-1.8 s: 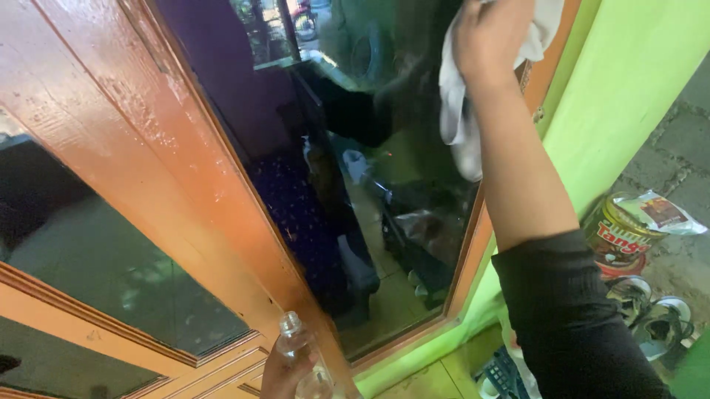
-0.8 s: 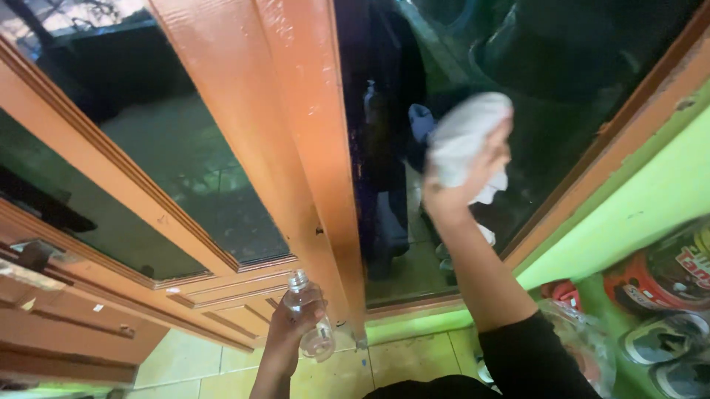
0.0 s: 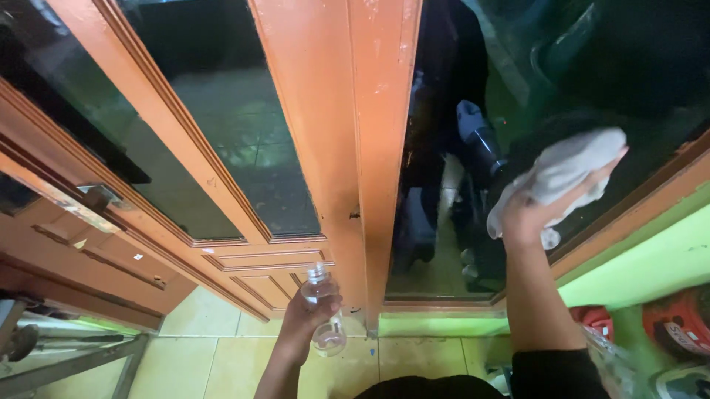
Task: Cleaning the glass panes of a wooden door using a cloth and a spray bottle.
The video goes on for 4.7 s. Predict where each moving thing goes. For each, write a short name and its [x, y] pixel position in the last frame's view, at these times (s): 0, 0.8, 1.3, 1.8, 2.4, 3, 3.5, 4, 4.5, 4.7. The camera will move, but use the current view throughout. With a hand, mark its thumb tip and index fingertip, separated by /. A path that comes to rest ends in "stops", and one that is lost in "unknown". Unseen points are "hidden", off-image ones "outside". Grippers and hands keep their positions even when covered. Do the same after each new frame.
white cloth: [564, 175] [431, 259] [564, 212] [529, 215] [477, 229] [486, 222] [577, 225] [515, 255] [433, 242] [448, 266]
clear plastic spray bottle: [324, 310] [331, 306] [327, 308] [323, 309] [323, 301] [335, 310] [339, 306] [341, 307] [337, 310] [326, 312]
left hand: [334, 307]/[331, 286] [344, 305]/[340, 282] [338, 308]/[336, 286] [333, 306]/[331, 280] [333, 298]/[334, 276] [344, 309]/[345, 284] [349, 307]/[348, 283] [351, 305]/[348, 283] [350, 309]/[346, 286] [337, 310]/[333, 288]
right hand: [530, 168]/[609, 159] [419, 260]/[416, 246] [519, 200]/[548, 200] [539, 206]/[575, 193] [449, 225]/[462, 215] [461, 209]/[492, 206] [557, 214]/[598, 223] [510, 244]/[537, 245] [417, 254]/[413, 240] [449, 280]/[437, 264]

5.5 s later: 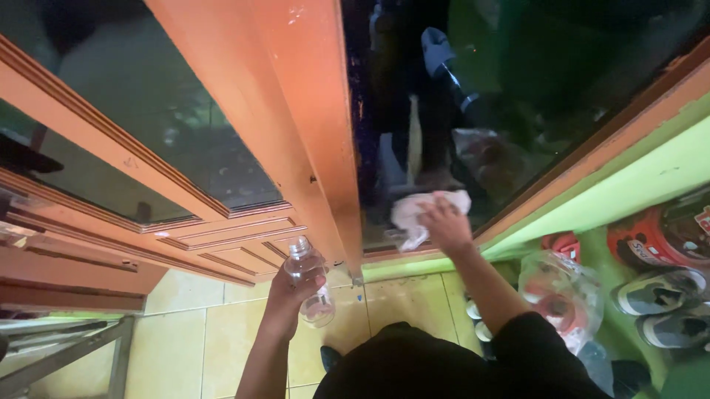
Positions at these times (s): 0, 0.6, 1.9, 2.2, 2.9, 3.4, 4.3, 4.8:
white cloth: [428, 213] [427, 161] [552, 135] [411, 142] [514, 64] [492, 197] [488, 203] [472, 152]
clear plastic spray bottle: [309, 283] [315, 277] [315, 271] [316, 271] [318, 269] [315, 266] [317, 274] [326, 274]
left hand: [321, 281]/[315, 257] [326, 276]/[322, 252] [326, 269]/[324, 249] [327, 269]/[325, 246] [328, 269]/[326, 246] [327, 264]/[325, 243] [328, 274]/[326, 250] [336, 275]/[334, 252]
right hand: [430, 228]/[419, 214] [400, 189]/[402, 170] [495, 146]/[522, 128] [392, 158]/[399, 126] [463, 96]/[541, 61] [462, 198]/[492, 182] [495, 185]/[499, 185] [447, 166]/[491, 140]

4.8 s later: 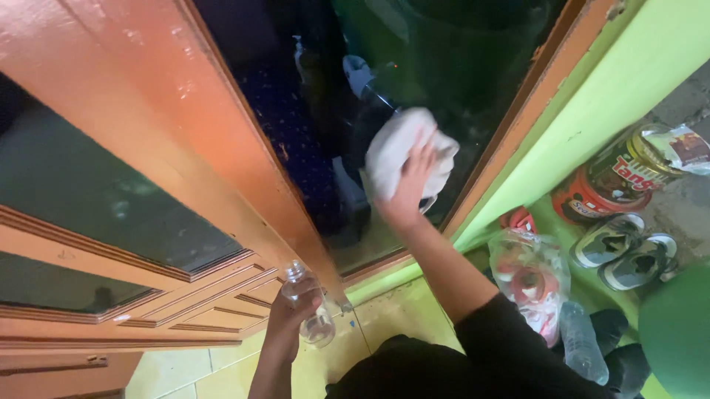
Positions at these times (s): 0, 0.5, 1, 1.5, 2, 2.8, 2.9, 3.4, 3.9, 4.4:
white cloth: [408, 155] [459, 93] [444, 160] [343, 142] [501, 7] [429, 114] [373, 155] [478, 130] [412, 196] [364, 200]
left hand: [317, 302]/[310, 281] [310, 303]/[304, 284] [303, 305]/[296, 284] [307, 302]/[301, 281] [306, 302]/[301, 280] [315, 300]/[310, 280] [316, 299]/[311, 280] [312, 304]/[307, 285] [315, 300]/[309, 280] [320, 297]/[312, 277]
right hand: [392, 173]/[420, 141] [430, 115]/[467, 98] [419, 159]/[448, 136] [332, 165]/[334, 139] [463, 23]/outside [397, 131]/[423, 107] [356, 174]/[370, 149] [438, 146]/[450, 130] [394, 200]/[404, 181] [353, 223]/[347, 206]

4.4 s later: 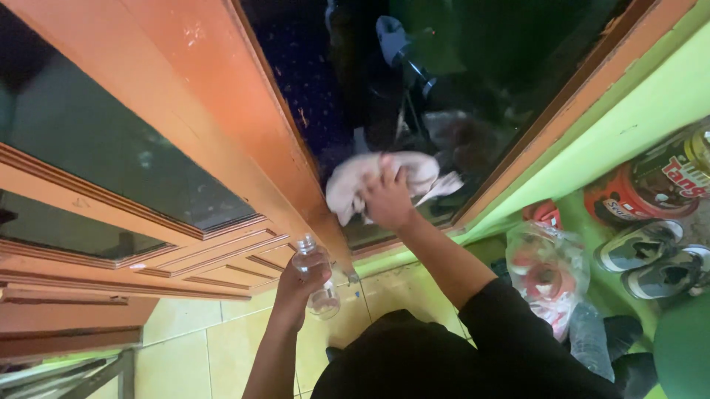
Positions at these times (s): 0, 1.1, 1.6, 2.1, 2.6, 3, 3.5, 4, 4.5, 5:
white cloth: [383, 181] [452, 190] [380, 213] [446, 161] [392, 222] [415, 180] [405, 224] [497, 129] [377, 224] [470, 186]
clear plastic spray bottle: [316, 277] [336, 284] [341, 285] [340, 286] [340, 296] [335, 296] [338, 303] [343, 291] stops
left hand: [327, 275]/[321, 254] [347, 281]/[334, 258] [355, 278]/[339, 261] [353, 280]/[335, 262] [352, 288]/[333, 271] [347, 291]/[329, 274] [350, 297]/[331, 279] [355, 286]/[340, 270] stops
right hand: [369, 203]/[364, 185] [445, 201]/[436, 189] [378, 225]/[366, 219] [433, 180]/[426, 177] [389, 233]/[373, 224] [408, 207]/[398, 197] [389, 234]/[376, 225] [458, 151]/[491, 123] [395, 207]/[386, 203] [469, 177]/[466, 173]

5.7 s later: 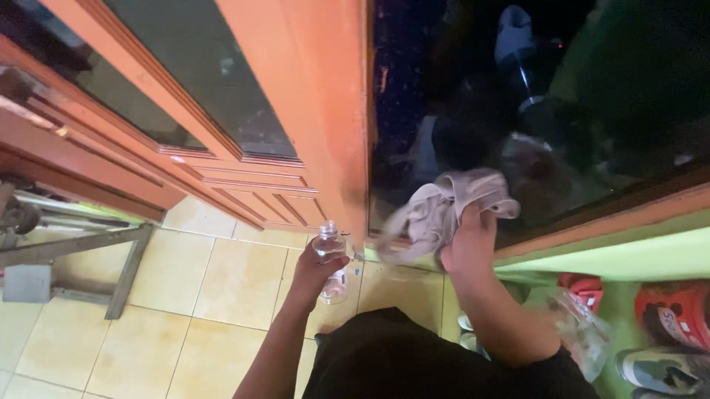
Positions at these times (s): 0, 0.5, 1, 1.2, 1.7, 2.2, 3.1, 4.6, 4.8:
white cloth: [446, 211] [418, 192] [393, 223] [395, 228] [422, 232] [508, 165] [497, 228] [443, 217] [404, 228]
clear plastic spray bottle: [331, 263] [324, 269] [314, 279] [312, 292] [307, 293] [342, 268] [338, 271] [286, 255] [282, 258]
left hand: [345, 262]/[336, 242] [337, 267]/[326, 244] [330, 277]/[314, 254] [327, 288]/[309, 266] [322, 289]/[309, 270] [355, 267]/[349, 245] [350, 270]/[343, 249] [298, 259]/[299, 235] [295, 259]/[298, 237]
right hand: [473, 199]/[466, 185] [394, 189]/[403, 183] [386, 230]/[383, 216] [386, 236]/[380, 222] [417, 250]/[415, 240] [506, 176]/[520, 164] [487, 228]/[500, 224] [427, 209]/[442, 201] [426, 222]/[418, 216]

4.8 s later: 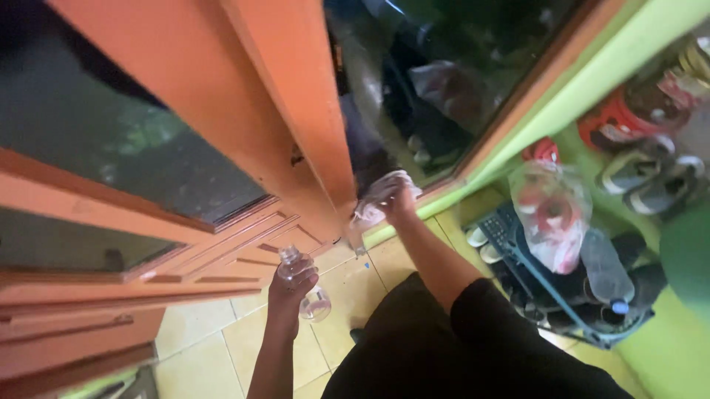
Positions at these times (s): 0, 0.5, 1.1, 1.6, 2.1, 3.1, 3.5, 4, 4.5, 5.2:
white cloth: [385, 195] [473, 106] [457, 186] [375, 225] [436, 195] [427, 155] [389, 116] outside [464, 67] [447, 41]
clear plastic spray bottle: [303, 285] [319, 278] [339, 274] [335, 277] [328, 283] [318, 266] [312, 263] [299, 264] [301, 255] [300, 255]
left hand: [315, 278]/[304, 258] [327, 275]/[320, 254] [350, 276]/[336, 255] [346, 278]/[332, 259] [339, 284]/[325, 264] [331, 267]/[315, 243] [324, 264]/[308, 237] [310, 263]/[295, 237] [314, 256]/[297, 225] [315, 254]/[302, 224]
right hand: [399, 178]/[389, 178] [440, 120]/[451, 112] [472, 181]/[462, 178] [400, 207]/[380, 200] [444, 189]/[422, 183] [422, 135]/[414, 140] [361, 146]/[379, 117] [443, 12]/outside [466, 84]/[467, 59] [469, 53]/[456, 40]

